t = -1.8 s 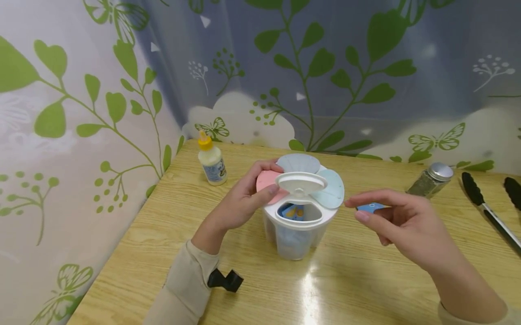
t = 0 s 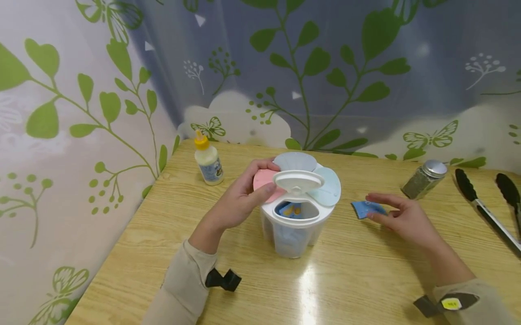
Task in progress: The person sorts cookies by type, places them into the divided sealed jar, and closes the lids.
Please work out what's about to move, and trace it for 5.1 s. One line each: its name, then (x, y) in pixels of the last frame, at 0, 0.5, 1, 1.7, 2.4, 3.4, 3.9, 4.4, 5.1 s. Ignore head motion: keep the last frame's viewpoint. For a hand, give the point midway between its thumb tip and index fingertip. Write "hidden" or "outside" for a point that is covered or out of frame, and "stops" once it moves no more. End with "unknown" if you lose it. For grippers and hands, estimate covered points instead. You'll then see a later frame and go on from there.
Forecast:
blue wrapped cookie packet: (368, 209) (367, 210) (370, 212) (368, 215) (358, 213) (335, 198) (305, 203) (290, 211) hidden
white flip lid of the divided jar: (298, 181) (298, 181) (298, 181) (298, 181) (298, 181) (298, 181) (298, 181) (298, 181) (293, 204)
right hand: (363, 203) (361, 206) (361, 210) (359, 206) (358, 208) (342, 195) (313, 201) (321, 190) (308, 185)

